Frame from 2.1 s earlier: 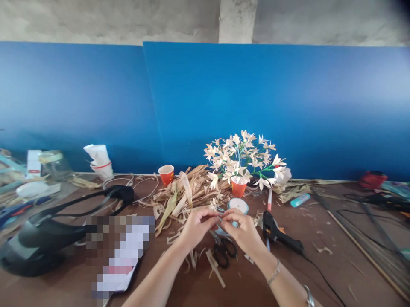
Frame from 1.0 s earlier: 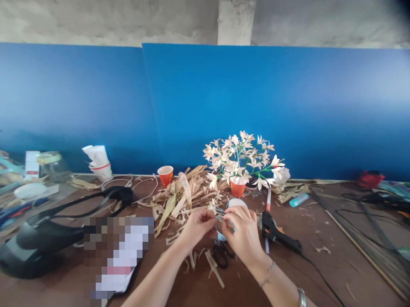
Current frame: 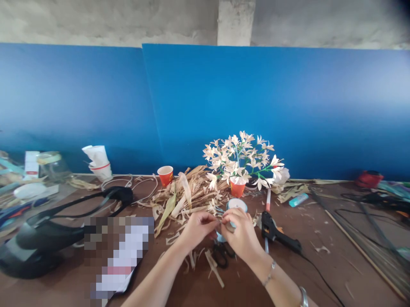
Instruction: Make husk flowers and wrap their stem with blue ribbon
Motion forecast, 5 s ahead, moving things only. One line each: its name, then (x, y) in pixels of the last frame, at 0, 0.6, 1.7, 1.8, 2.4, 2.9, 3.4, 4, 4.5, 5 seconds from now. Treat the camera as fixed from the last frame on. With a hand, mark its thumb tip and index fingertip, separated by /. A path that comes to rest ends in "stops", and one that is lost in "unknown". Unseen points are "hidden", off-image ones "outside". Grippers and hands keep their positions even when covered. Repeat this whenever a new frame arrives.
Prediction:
husk flower with thin stem: (220, 221) (219, 220) (220, 221) (220, 221) (222, 233) (220, 225) (218, 224) (224, 234) (226, 235) (218, 220)
right hand: (225, 223)/(223, 227) (224, 222)/(222, 226) (224, 222)/(224, 228) (225, 221)/(224, 227) (220, 226)/(220, 233) (220, 224)/(221, 230) (219, 227)/(220, 227) (218, 227)/(218, 235) (219, 227)/(219, 234) (226, 220)/(223, 224)

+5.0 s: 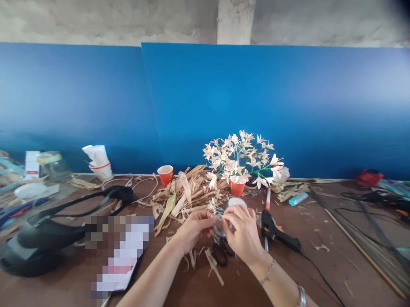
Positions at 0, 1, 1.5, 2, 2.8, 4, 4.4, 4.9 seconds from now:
husk flower with thin stem: (218, 219) (217, 218) (218, 218) (218, 218) (218, 222) (220, 242) (220, 240) (217, 226)
light blue ribbon: (219, 230) (219, 226) (218, 230) (217, 230) (218, 232) (226, 228) (217, 235) (219, 241)
left hand: (218, 219)/(214, 222) (219, 219)/(217, 221) (218, 217)/(216, 222) (218, 216)/(217, 220) (218, 220)/(215, 225) (218, 228)/(215, 228) (217, 229)/(216, 228) (219, 235)/(215, 228)
right hand: (226, 219)/(223, 223) (224, 218)/(221, 222) (225, 217)/(222, 221) (222, 218)/(220, 224) (221, 223)/(221, 228) (221, 230)/(216, 228) (221, 230)/(213, 231) (221, 226)/(222, 233)

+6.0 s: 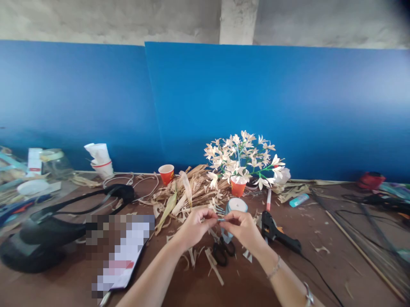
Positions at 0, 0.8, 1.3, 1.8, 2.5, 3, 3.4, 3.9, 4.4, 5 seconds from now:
husk flower with thin stem: (218, 221) (221, 218) (219, 220) (215, 221) (200, 216) (195, 211) (199, 211) (207, 221) (210, 228) (210, 235)
light blue ribbon: (226, 235) (228, 230) (227, 231) (219, 219) (219, 215) (215, 211) (222, 236) stops
black-handled scissors: (221, 248) (221, 248) (221, 248) (221, 248) (220, 242) (224, 233) (222, 240) (221, 253) stops
black hot glue gun: (275, 233) (275, 233) (275, 233) (275, 233) (275, 233) (275, 233) (275, 233) (271, 229) (258, 228) (238, 227)
left hand: (217, 219)/(218, 223) (219, 220)/(223, 220) (219, 221)/(220, 224) (215, 221)/(217, 224) (203, 206)/(203, 209) (194, 198)/(195, 199) (199, 201)/(198, 205) (210, 210)/(208, 215) (215, 219)/(213, 222) (218, 224)/(218, 228)
right hand: (220, 222)/(224, 225) (224, 218)/(224, 222) (222, 218)/(222, 224) (225, 219)/(222, 217) (233, 249)/(222, 239) (227, 239)/(224, 234) (228, 248)/(227, 238) (279, 234)/(270, 217) unknown

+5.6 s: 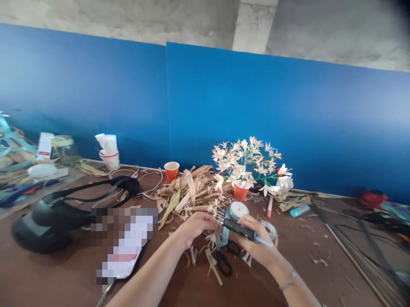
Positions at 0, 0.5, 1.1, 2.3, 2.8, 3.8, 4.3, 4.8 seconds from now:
husk flower with thin stem: (211, 235) (211, 236) (212, 236) (211, 238) (214, 231) (214, 229) (217, 226) (221, 218)
light blue ribbon: (224, 238) (224, 238) (224, 238) (224, 238) (224, 238) (225, 222) (222, 226) (228, 220)
black hot glue gun: (242, 229) (242, 230) (241, 230) (244, 229) (274, 223) (275, 237) stops
right hand: (233, 230)/(239, 236) (233, 232)/(239, 237) (235, 232)/(242, 237) (242, 229)/(243, 233) (272, 231)/(268, 222) (233, 229)/(226, 225) (233, 230)/(228, 236) (230, 221)/(226, 222)

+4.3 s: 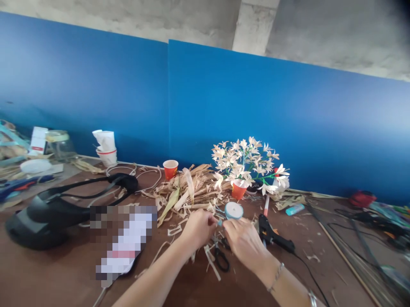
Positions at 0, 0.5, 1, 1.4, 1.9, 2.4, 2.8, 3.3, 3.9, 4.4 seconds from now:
husk flower with thin stem: (215, 224) (219, 216) (223, 217) (222, 217) (218, 215) (218, 219) (219, 219) (219, 223) (218, 220) (218, 225)
light blue ribbon: (220, 223) (226, 218) (235, 231) (232, 231) (225, 224) (225, 226) stops
left hand: (215, 224)/(216, 230) (222, 227)/(219, 232) (221, 220)/(225, 223) (220, 218)/(225, 221) (219, 217)/(222, 219) (219, 219)/(221, 220) (217, 222)/(221, 222) (219, 222)/(220, 228) stops
right hand: (231, 227)/(226, 233) (229, 219)/(224, 220) (231, 229)/(231, 226) (228, 225)/(235, 223) (222, 216)/(219, 215) (222, 217)/(221, 218) (223, 219)/(222, 223) (222, 223)/(221, 225) (223, 220)/(220, 220) (222, 218)/(220, 220)

